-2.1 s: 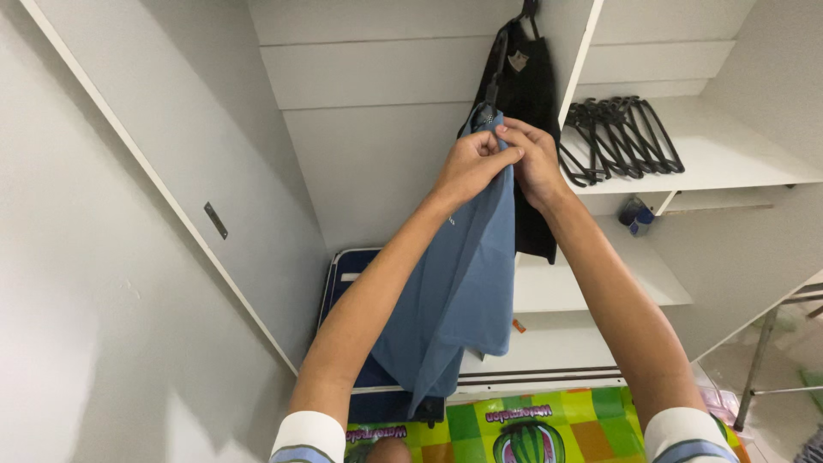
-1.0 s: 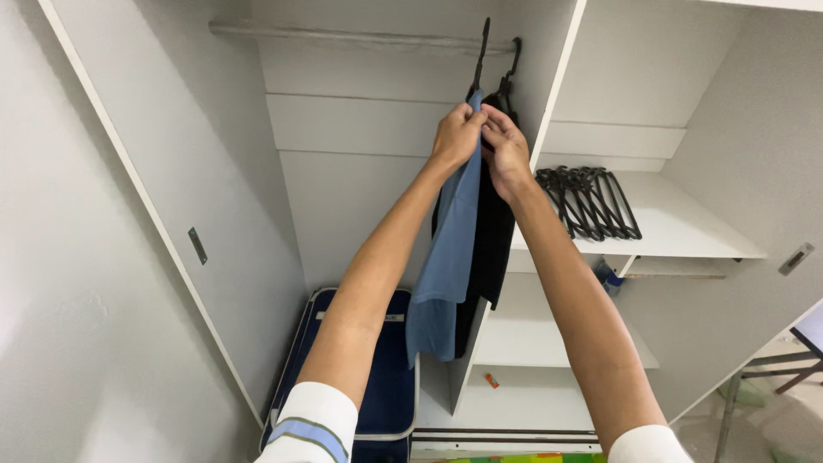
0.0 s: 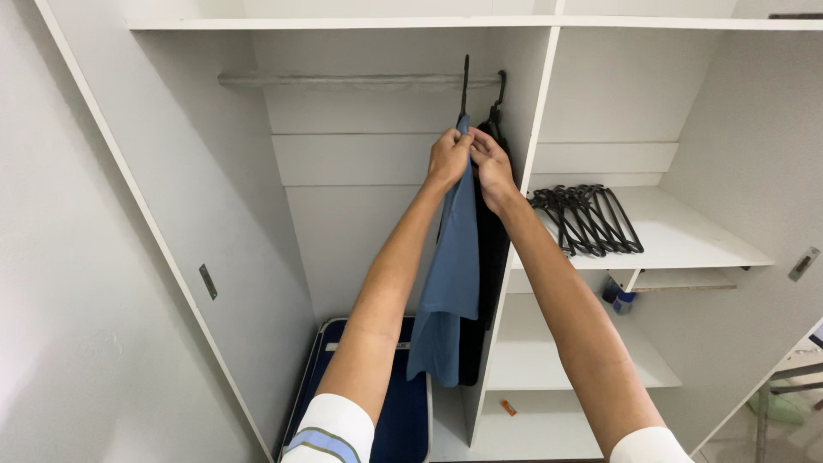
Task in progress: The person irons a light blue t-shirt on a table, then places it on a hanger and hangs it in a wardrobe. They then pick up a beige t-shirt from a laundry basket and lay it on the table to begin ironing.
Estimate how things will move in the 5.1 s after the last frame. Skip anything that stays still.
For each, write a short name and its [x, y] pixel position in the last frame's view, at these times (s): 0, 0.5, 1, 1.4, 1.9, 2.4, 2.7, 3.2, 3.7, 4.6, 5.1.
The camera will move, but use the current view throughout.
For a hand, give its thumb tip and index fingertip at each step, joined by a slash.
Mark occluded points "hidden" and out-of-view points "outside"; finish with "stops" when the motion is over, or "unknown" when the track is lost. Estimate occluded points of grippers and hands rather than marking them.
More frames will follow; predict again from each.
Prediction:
light blue t-shirt: [450, 264] [451, 263] [451, 263] [451, 259] [452, 256] [451, 251] [450, 218] [458, 230] [468, 236] stops
left hand: [469, 135]/[463, 147] [471, 141]/[466, 153] [474, 149]/[470, 161] [478, 148]/[470, 160] [471, 163]/[469, 171] [468, 193]/[461, 190] [461, 229]/[455, 220] [439, 271]/[427, 254] [397, 229]/[387, 219] [386, 180]/[389, 181] [505, 225]/[500, 226]
right hand: [471, 147]/[468, 128] [473, 153]/[470, 136] [481, 160]/[481, 147] [484, 165]/[484, 155] [469, 192]/[473, 190] [458, 217]/[465, 211] [456, 246]/[456, 233] [460, 264]/[482, 229] [437, 228]/[441, 222] [467, 199]/[462, 205] [723, 262]/[695, 260]

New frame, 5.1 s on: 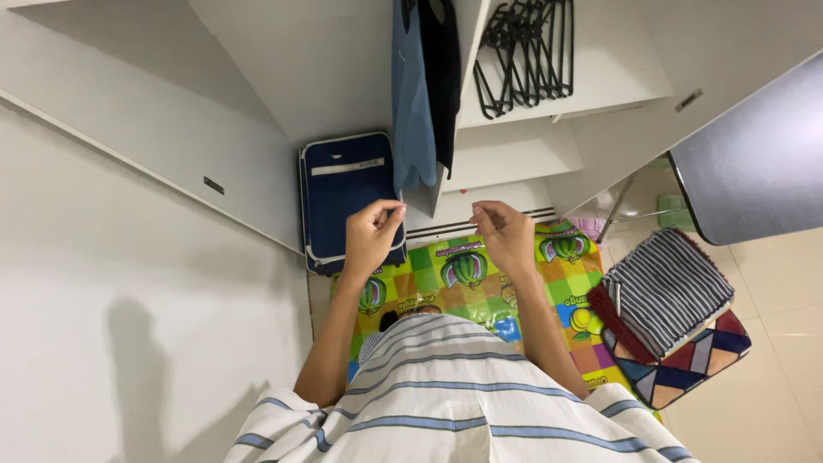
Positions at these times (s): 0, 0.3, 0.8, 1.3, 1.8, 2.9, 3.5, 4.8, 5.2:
left hand: [404, 211]/[403, 207] [442, 248]/[442, 244] [461, 301]/[460, 294] [451, 344]/[450, 334] [443, 377]/[442, 369] [648, 347]/[640, 340] [738, 287]/[733, 280] [787, 167]/[784, 165] outside
right hand: [477, 212]/[474, 206] [523, 245]/[520, 240] [540, 292]/[535, 286] [538, 326]/[533, 318] [554, 376]/[550, 367] [750, 367]/[740, 359] outside/[817, 308] outside outside

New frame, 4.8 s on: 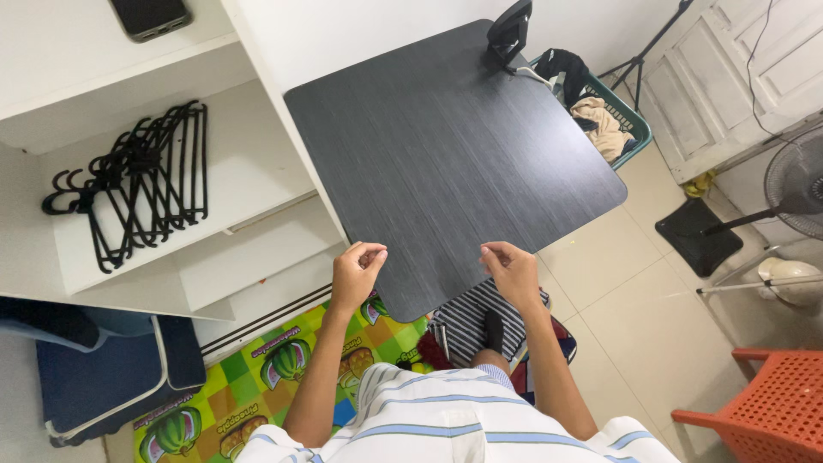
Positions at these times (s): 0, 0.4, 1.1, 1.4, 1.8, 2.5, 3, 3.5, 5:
beige t-shirt: [601, 127] [601, 127] [601, 127] [601, 127] [601, 127] [601, 127] [601, 127] [601, 127] [610, 83]
left hand: [384, 253]/[384, 249] [442, 189]/[440, 185] [498, 165]/[495, 163] [501, 176]/[497, 174] [483, 191]/[481, 189] [519, 173]/[516, 171] [607, 101]/[602, 100] [654, 104]/[645, 101] [630, 103]/[602, 79]
right hand: [485, 250]/[483, 247] [532, 185]/[528, 184] [582, 150]/[576, 151] [574, 166]/[568, 166] [564, 170]/[559, 167] [613, 160]/[607, 158] [687, 95]/[680, 96] [709, 97]/[702, 99] [635, 75]/[636, 71]

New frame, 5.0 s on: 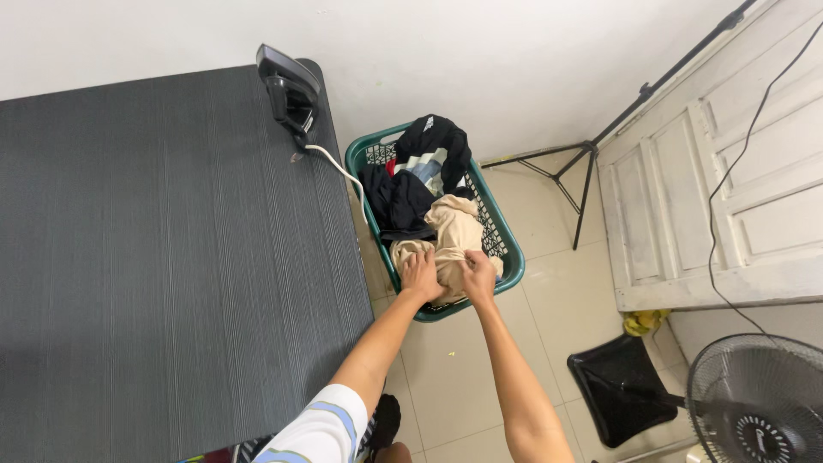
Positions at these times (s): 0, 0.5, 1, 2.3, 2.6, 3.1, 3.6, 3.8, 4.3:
beige t-shirt: [450, 244] [491, 225] [497, 231] [474, 211] [497, 223] [509, 215] [509, 205] [516, 201] [503, 200]
left hand: [448, 290]/[429, 245] [484, 237]/[486, 217] [500, 218]/[495, 200] [483, 179]/[485, 170] [485, 184]/[487, 177] [486, 212]/[480, 185] [466, 189]/[465, 178] [476, 195]/[459, 181] [482, 167]/[494, 149]
right hand: [460, 260]/[466, 252] [531, 213]/[535, 205] [518, 237]/[535, 207] [495, 217]/[504, 193] [541, 196]/[535, 190] [558, 173]/[549, 166] [560, 162]/[551, 162] [580, 159]/[568, 165] [550, 185]/[544, 179]

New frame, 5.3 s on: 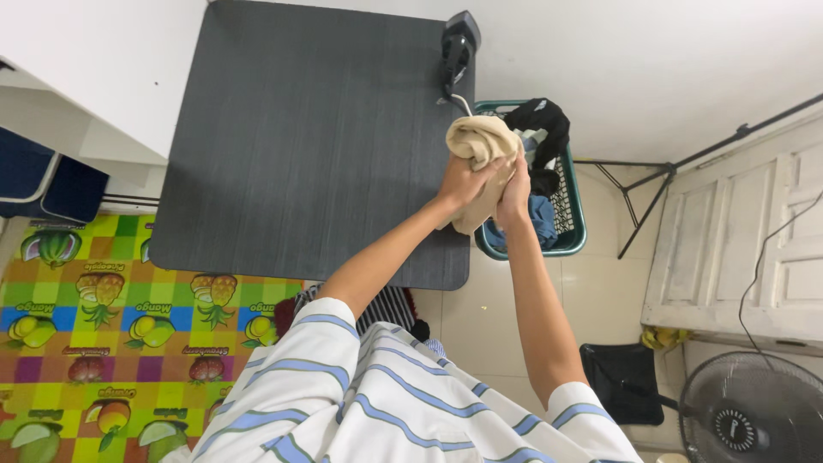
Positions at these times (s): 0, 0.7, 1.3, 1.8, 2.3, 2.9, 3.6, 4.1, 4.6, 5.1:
beige t-shirt: [481, 161] [347, 137] [305, 154] [325, 156] [323, 159] [323, 186] [339, 194] [322, 35] [322, 121] [307, 136]
left hand: [501, 161]/[492, 145] [314, 84]/[323, 87] [195, 117]/[198, 110] [252, 133]/[240, 100] [256, 172]/[248, 138] [250, 150]/[230, 122] [241, 146]/[242, 138] [172, 35]/[173, 25] [227, 165]/[229, 157] [228, 206]/[217, 186]
right hand: [519, 154]/[501, 145] [369, 171]/[378, 162] [444, 146]/[441, 152] [419, 169]/[429, 155] [410, 191]/[427, 171] [425, 180]/[428, 173] [442, 176]/[444, 166] [461, 38]/[461, 26] [439, 167]/[443, 160] [387, 211]/[405, 198]

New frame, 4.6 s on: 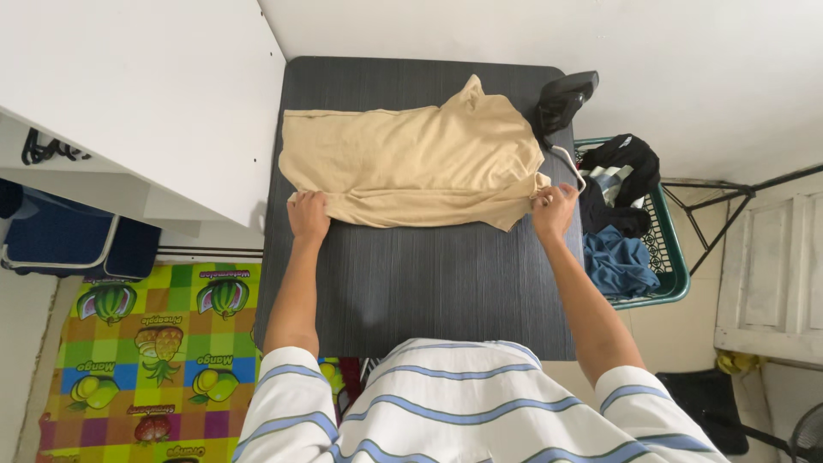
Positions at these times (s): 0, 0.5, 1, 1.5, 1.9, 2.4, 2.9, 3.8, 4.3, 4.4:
beige t-shirt: [418, 161] [408, 179] [411, 187] [408, 207] [411, 213] [432, 211] [436, 208] [447, 197] stops
left hand: [322, 210]/[324, 203] [338, 256]/[325, 237] [321, 261]/[316, 246] [321, 279]/[310, 277] [319, 275]/[318, 245] [342, 256]/[325, 250] [370, 222]/[351, 187] [334, 237]/[316, 227] [328, 242]/[318, 237] [323, 244]/[315, 238]
right hand: [538, 198]/[542, 191] [486, 245]/[501, 230] [501, 286]/[506, 272] [493, 308]/[503, 301] [495, 319]/[513, 290] [532, 286]/[543, 283] [493, 222]/[506, 195] [503, 255]/[511, 241] [507, 290]/[501, 269] [512, 290]/[504, 267]

